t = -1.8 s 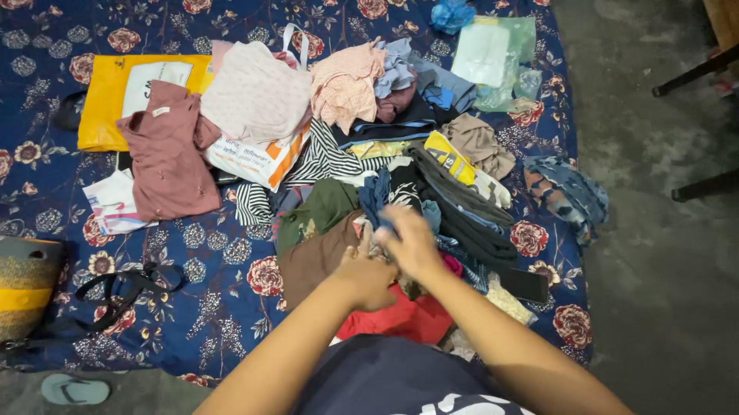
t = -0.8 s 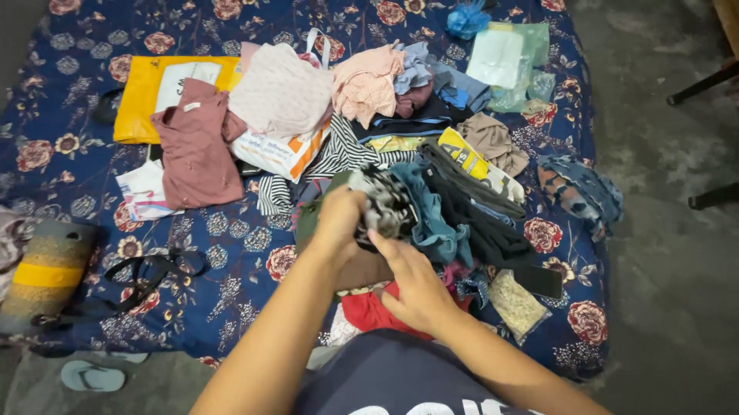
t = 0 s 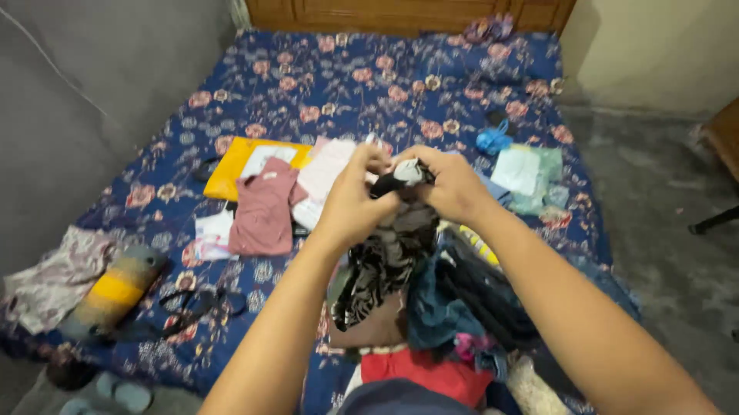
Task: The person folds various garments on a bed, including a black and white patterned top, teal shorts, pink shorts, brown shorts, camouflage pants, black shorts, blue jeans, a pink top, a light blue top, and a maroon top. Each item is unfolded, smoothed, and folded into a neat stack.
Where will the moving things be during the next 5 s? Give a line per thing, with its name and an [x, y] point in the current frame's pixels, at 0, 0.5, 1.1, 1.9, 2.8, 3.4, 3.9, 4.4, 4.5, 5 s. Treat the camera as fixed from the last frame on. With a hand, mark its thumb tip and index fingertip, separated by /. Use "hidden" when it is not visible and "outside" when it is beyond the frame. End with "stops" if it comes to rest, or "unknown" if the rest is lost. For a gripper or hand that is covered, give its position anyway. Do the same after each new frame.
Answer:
black and white leaf-print pants: [387, 248] [406, 167] [455, 63] [404, 91] [412, 155] [426, 86] [420, 131] [422, 121] [430, 141] [374, 264]
left hand: [397, 198]/[396, 174] [315, 167]/[316, 149] [432, 122]/[423, 77] outside outside [376, 156]/[381, 143] [310, 98]/[305, 81] [240, 137]/[238, 127] [228, 131]/[223, 118] [324, 224]/[334, 224]
right hand: [410, 188]/[397, 165] [499, 65]/[493, 65] outside outside outside/[400, 6] outside outside outside outside [434, 224]/[417, 223]

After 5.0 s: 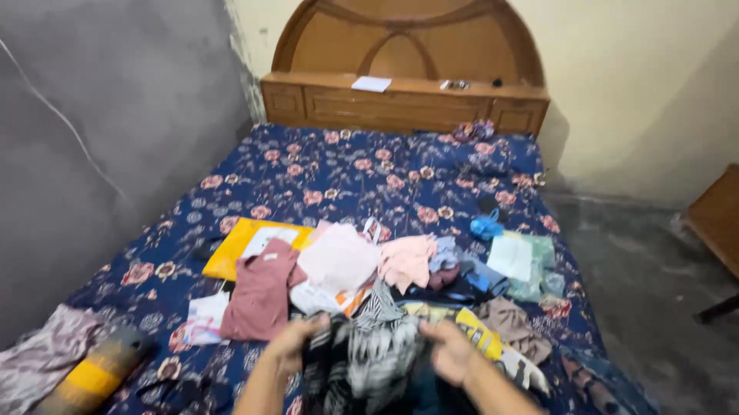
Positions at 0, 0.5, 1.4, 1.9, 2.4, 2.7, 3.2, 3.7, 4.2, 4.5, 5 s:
black and white leaf-print pants: [367, 363] [370, 309] [260, 381] [266, 377] [259, 399] [262, 393] [234, 402] outside stops
teal printed T-shirt: [453, 397] [453, 397] [453, 397] [453, 397] [453, 397] [453, 397] [453, 397] [435, 385] [423, 400] [446, 402] [377, 353]
left hand: [320, 318]/[330, 318] [286, 232]/[282, 222] [153, 329]/[152, 320] [219, 349]/[224, 339] outside [237, 386]/[213, 394] [190, 397]/[192, 399] outside [393, 352]/[393, 353] [428, 368]/[411, 358] [384, 367]/[398, 340]
right hand: [426, 322]/[410, 321] [447, 255]/[441, 254] [337, 306]/[338, 300] [325, 329]/[327, 326] outside [283, 408]/outside outside [389, 387]/[422, 354] [440, 383]/[441, 374] [416, 397]/[415, 384] [402, 341]/[388, 337]

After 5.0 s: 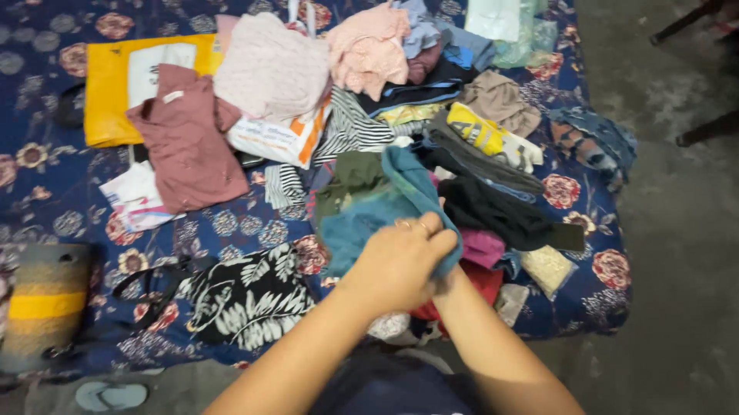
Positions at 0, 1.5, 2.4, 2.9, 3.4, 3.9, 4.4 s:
teal printed T-shirt: [381, 213] [262, 275] [236, 233] [248, 279] [238, 281] [238, 288] [238, 288]
left hand: [432, 285]/[444, 245] [188, 305]/[183, 290] [140, 247]/[135, 237] [183, 335]/[179, 309] [188, 282]/[172, 278] [186, 327]/[200, 299] [157, 358]/[155, 344]
right hand: [432, 224]/[413, 225] [271, 245]/[283, 222] [268, 231]/[269, 225] [278, 307]/[291, 299] [248, 325]/[249, 298] [281, 271]/[293, 276] [296, 308]/[296, 298]

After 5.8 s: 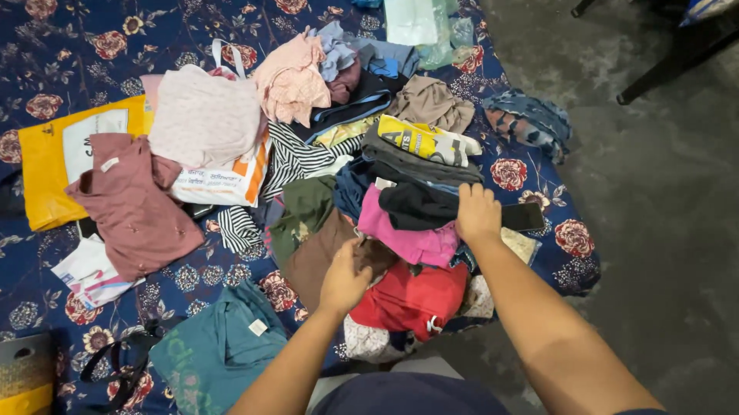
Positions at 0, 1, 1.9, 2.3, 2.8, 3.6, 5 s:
bright pink garment: [410, 234] [418, 241] [278, 306] [200, 326] [220, 340] [209, 346] [216, 362]
brown garment with floral part: [323, 259] [323, 259] [323, 259] [323, 259] [323, 259] [323, 259] [340, 260]
left hand: [368, 270]/[359, 241] [381, 211]/[372, 217] [197, 331]/[225, 322] [115, 357]/[96, 327] [165, 400]/[148, 392] [151, 413]/[142, 377] [353, 283]/[352, 267]
right hand: [465, 210]/[464, 191] [430, 282]/[438, 259] [266, 326]/[257, 313] [186, 348]/[190, 321] [230, 370]/[235, 352] [244, 355]/[250, 318] [369, 283]/[361, 283]

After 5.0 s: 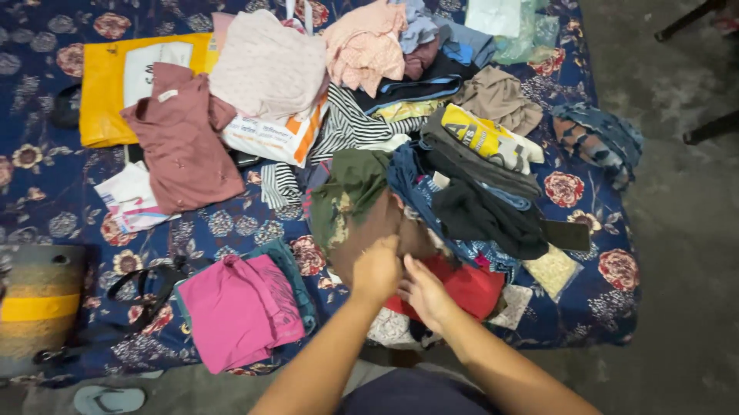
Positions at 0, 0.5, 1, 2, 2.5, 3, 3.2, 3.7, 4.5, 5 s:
brown garment with floral part: [375, 236] [331, 237] [148, 325] [114, 280] [61, 250] [130, 247] stops
olive green camouflage garment: [346, 190] [346, 190] [346, 190] [346, 190] [346, 190] [346, 190] [346, 190] [337, 209] [340, 206] [265, 221]
left hand: [392, 260]/[393, 244] [222, 253]/[251, 243] [87, 290]/[65, 277] outside outside [88, 347]/[116, 344] [90, 316]/[114, 314] [208, 272]/[230, 272] [345, 229]/[344, 238] [123, 203]/[159, 195]
right hand: [409, 264]/[398, 262] [300, 255]/[301, 253] [76, 389]/[92, 388] [100, 306]/[104, 285] [52, 226]/[72, 210] [251, 263]/[265, 256] [280, 256]/[300, 232] [338, 245]/[351, 222] [372, 278]/[373, 250] [302, 212]/[280, 230]

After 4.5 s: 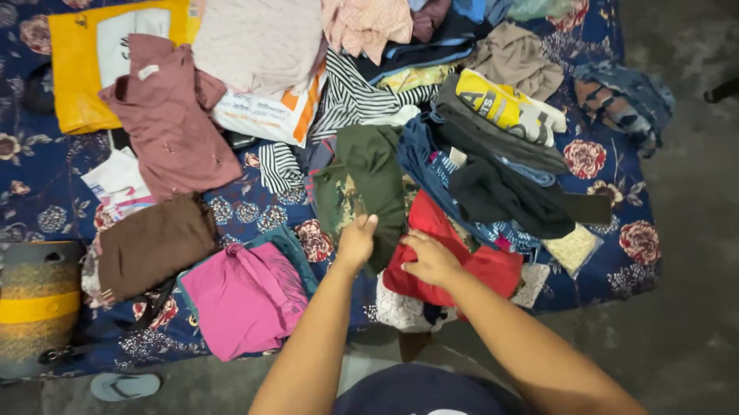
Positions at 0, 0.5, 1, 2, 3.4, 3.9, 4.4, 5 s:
olive green camouflage garment: [361, 190] [292, 215] [201, 316] [223, 189] [257, 253] [224, 254] [200, 262] [209, 224]
left hand: [373, 216]/[371, 225] [162, 210]/[197, 198] outside/[7, 392] [89, 294]/[92, 242] [158, 268]/[214, 252] [103, 350]/[86, 288] [57, 347]/[26, 318] [16, 262]/outside
right hand: [404, 267]/[403, 237] [337, 204]/[311, 222] [312, 165]/[292, 166] [310, 230]/[260, 179] [195, 400]/[150, 358] [252, 287]/[238, 248] [347, 223]/[353, 216] [338, 153]/[342, 140]

